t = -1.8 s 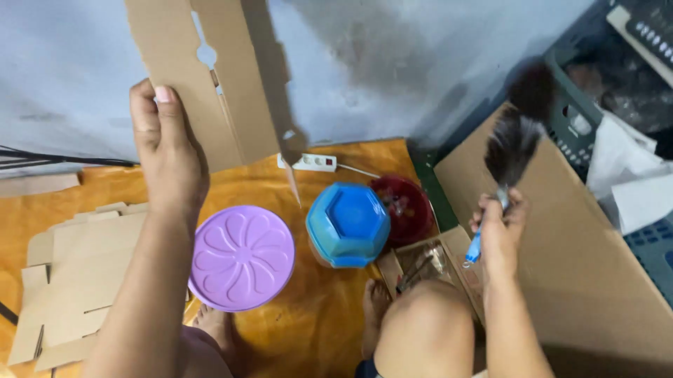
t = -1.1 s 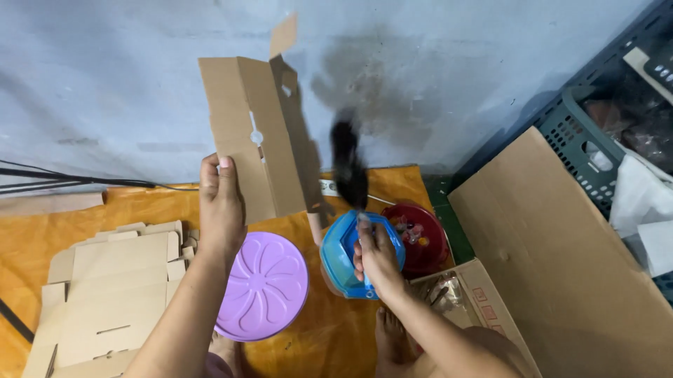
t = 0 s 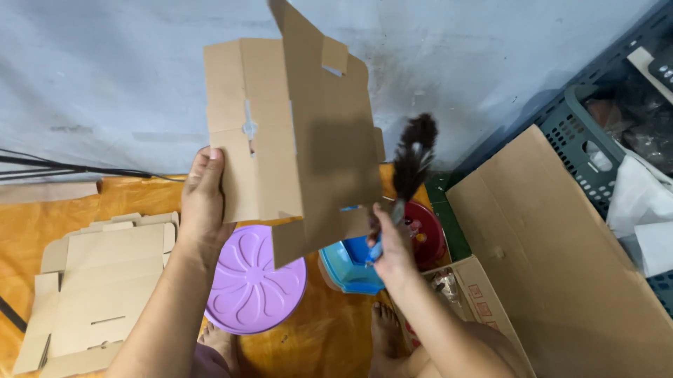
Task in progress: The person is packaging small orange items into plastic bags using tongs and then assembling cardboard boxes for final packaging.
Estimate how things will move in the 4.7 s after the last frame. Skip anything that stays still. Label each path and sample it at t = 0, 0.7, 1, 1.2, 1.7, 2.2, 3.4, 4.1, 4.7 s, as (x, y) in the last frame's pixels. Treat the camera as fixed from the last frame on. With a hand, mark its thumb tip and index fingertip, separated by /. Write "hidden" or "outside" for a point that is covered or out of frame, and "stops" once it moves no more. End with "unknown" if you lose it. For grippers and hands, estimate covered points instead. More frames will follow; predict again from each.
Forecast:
brown folding cardboard box: (300, 136) (373, 185) (361, 174) (340, 149) (247, 150) (238, 149) (245, 156) (289, 179) (329, 202)
dark feather duster with blue handle: (408, 173) (516, 142) (527, 132) (460, 110) (321, 196) (327, 155) (306, 184) (342, 110) (435, 78)
left hand: (214, 151)/(224, 152) (281, 201)/(278, 197) (298, 197)/(292, 191) (270, 174)/(270, 158) (221, 150)/(217, 140) (215, 145)/(214, 139) (204, 148)/(208, 137) (227, 173)/(235, 165) (200, 150)/(258, 181)
right hand: (381, 204)/(381, 220) (452, 180)/(453, 182) (466, 171)/(452, 183) (440, 178)/(427, 195) (339, 233)/(337, 235) (344, 220)/(340, 224) (336, 235)/(334, 238) (352, 211)/(364, 199) (405, 192)/(414, 190)

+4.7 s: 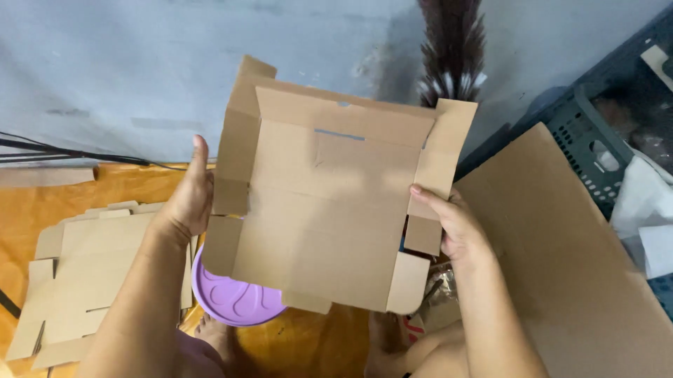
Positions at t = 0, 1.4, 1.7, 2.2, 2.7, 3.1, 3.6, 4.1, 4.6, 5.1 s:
brown folding cardboard box: (331, 194) hidden (325, 150) (339, 184) (345, 216) (343, 221) (336, 224) (334, 241) (333, 253) (338, 276)
dark feather duster with blue handle: (452, 63) (503, 286) (491, 283) stops
right hand: (410, 186)/(419, 183) (461, 276)/(471, 289) (514, 169)/(471, 161) (446, 151)/(431, 147) (444, 159)/(429, 152) (436, 167)/(423, 157) (426, 170)/(414, 165) (446, 160)/(408, 160) (393, 183)/(397, 170) (366, 200)/(370, 177)

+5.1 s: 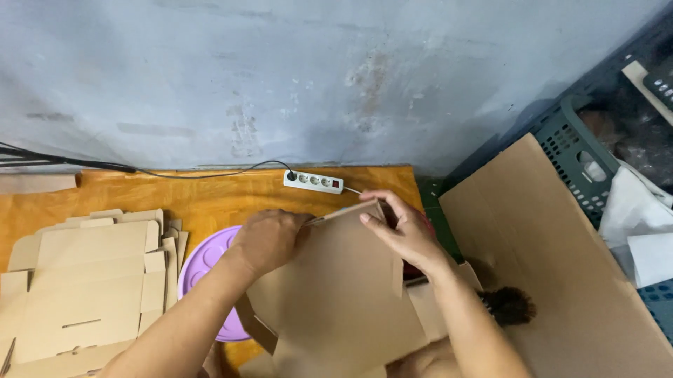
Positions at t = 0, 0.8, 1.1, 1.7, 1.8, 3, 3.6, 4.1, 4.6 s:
brown folding cardboard box: (334, 294) (342, 123) (334, 164) (333, 175) (333, 172) (329, 173) (335, 173) (339, 179) (335, 209)
left hand: (305, 232)/(301, 225) (246, 157)/(282, 155) (229, 145)/(253, 130) (242, 158)/(252, 154) (240, 159)/(255, 154) (236, 156)/(243, 151) (210, 156)/(263, 144) (250, 167)/(255, 146) (257, 175)/(258, 165)
right hand: (364, 215)/(368, 191) (402, 188)/(400, 170) (419, 190)/(405, 180) (429, 182)/(415, 182) (429, 181)/(424, 169) (430, 185)/(430, 179) (425, 180)/(425, 182) (424, 186)/(427, 168) (414, 189)/(406, 173)

